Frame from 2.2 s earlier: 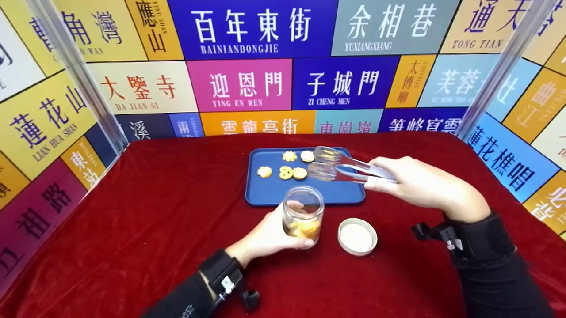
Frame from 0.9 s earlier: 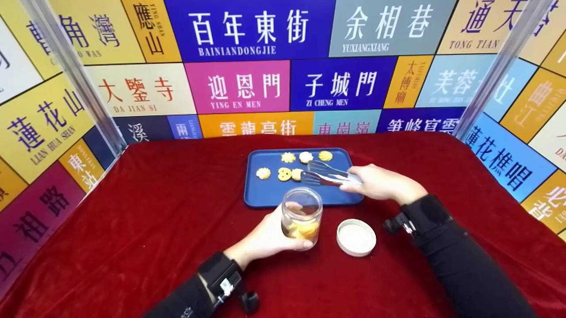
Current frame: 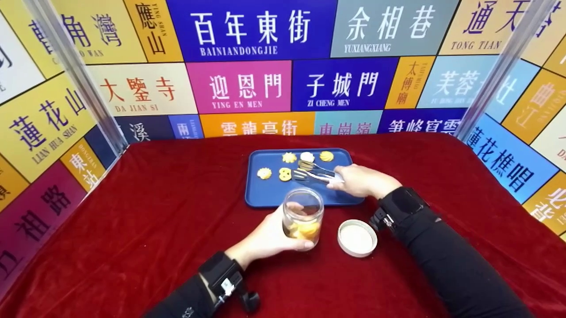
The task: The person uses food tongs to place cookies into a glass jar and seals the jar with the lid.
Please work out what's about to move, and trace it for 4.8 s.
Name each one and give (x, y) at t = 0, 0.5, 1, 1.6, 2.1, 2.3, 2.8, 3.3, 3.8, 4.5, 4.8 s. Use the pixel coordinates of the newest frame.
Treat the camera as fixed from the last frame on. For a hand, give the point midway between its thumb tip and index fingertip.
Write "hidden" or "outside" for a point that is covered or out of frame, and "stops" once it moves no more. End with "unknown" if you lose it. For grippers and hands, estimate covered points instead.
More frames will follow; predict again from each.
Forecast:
metal food tongs: (320, 173) (328, 177) (339, 183) (345, 177) (351, 167) (349, 166) (345, 172) (342, 184) stops
round golden cookie: (300, 174) (308, 175) (321, 181) (326, 176) (326, 164) (322, 164) (313, 172) (304, 182) (303, 188) (302, 189) (299, 214)
right hand: (336, 178) (345, 184) (356, 185) (365, 184) (369, 174) (368, 172) (366, 179) (364, 192) stops

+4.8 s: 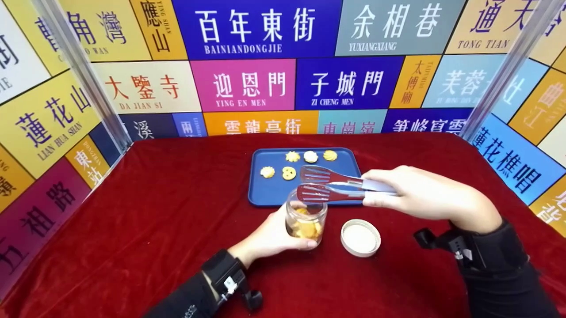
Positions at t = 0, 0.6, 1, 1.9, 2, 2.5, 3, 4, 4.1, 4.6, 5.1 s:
metal food tongs: (344, 186) (351, 172) (354, 171) (346, 181) (342, 181) (320, 171) (306, 169) (333, 177) (341, 180) stops
smiley face cookie: (288, 173) (288, 173) (288, 173) (288, 173) (288, 173) (288, 173) (285, 170) (311, 178) (318, 179) stops
right hand: (368, 195) (371, 180) (373, 177) (364, 187) (360, 186) (339, 173) (325, 170) (352, 180) (360, 184) (360, 183) (354, 182)

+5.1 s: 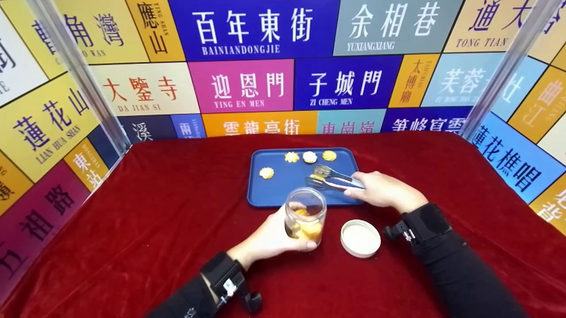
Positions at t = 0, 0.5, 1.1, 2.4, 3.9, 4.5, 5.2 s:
metal food tongs: (338, 179) (338, 180) (341, 179) (359, 162) (342, 190) stops
smiley face cookie: (317, 178) (317, 178) (321, 178) (332, 161) (302, 193) (302, 194) (303, 215)
right hand: (353, 182) (353, 182) (357, 184) (377, 168) (366, 198) stops

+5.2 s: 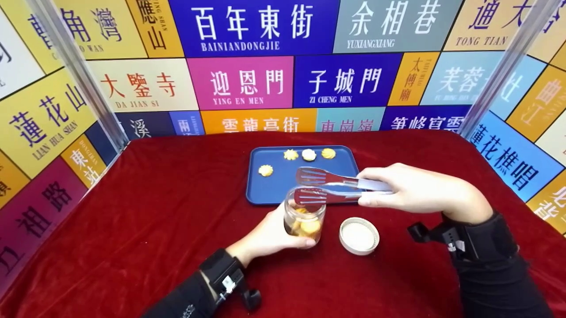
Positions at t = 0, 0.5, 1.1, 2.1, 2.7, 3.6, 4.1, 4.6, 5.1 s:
metal food tongs: (341, 187) (345, 177) (358, 159) (347, 155) (344, 154) (347, 169) stops
ridged yellow cookie: (328, 154) (328, 154) (328, 154) (328, 154) (329, 151) (330, 165) stops
right hand: (366, 195) (368, 186) (376, 167) (363, 162) (360, 160) (363, 176) stops

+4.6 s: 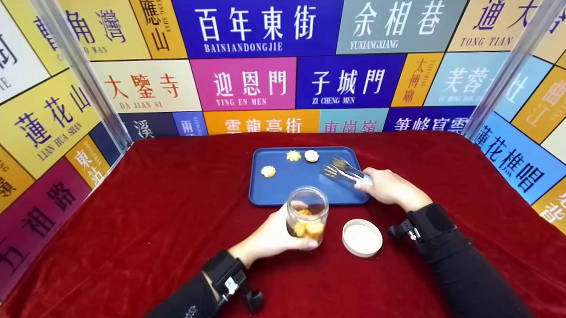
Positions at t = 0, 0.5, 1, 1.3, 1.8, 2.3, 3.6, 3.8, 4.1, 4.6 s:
metal food tongs: (349, 172) (351, 170) (357, 163) (358, 159) (355, 162) (352, 166) (342, 191) (342, 191) (342, 189) (344, 178)
ridged yellow cookie: (333, 170) (335, 167) (336, 159) (335, 156) (328, 160) (320, 166) (306, 193) (306, 193) (304, 213) (304, 213)
right hand: (364, 180) (366, 176) (372, 167) (374, 164) (373, 165) (368, 170) (362, 194) (361, 195) (360, 195) (361, 184)

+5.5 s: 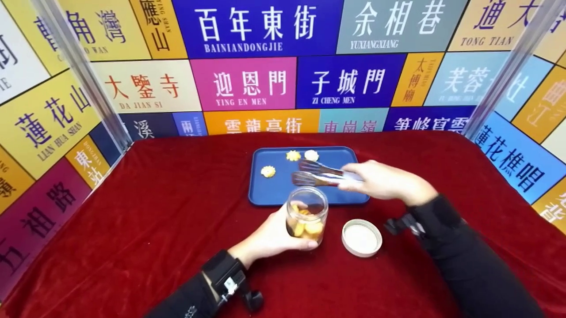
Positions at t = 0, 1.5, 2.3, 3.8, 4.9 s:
metal food tongs: (327, 175) (293, 169) (340, 182) (348, 175) (352, 174)
scalloped pale yellow cookie: (268, 171) (274, 170) (318, 182) (324, 173) (318, 175)
right hand: (344, 178) (308, 169) (356, 186) (364, 177) (369, 177)

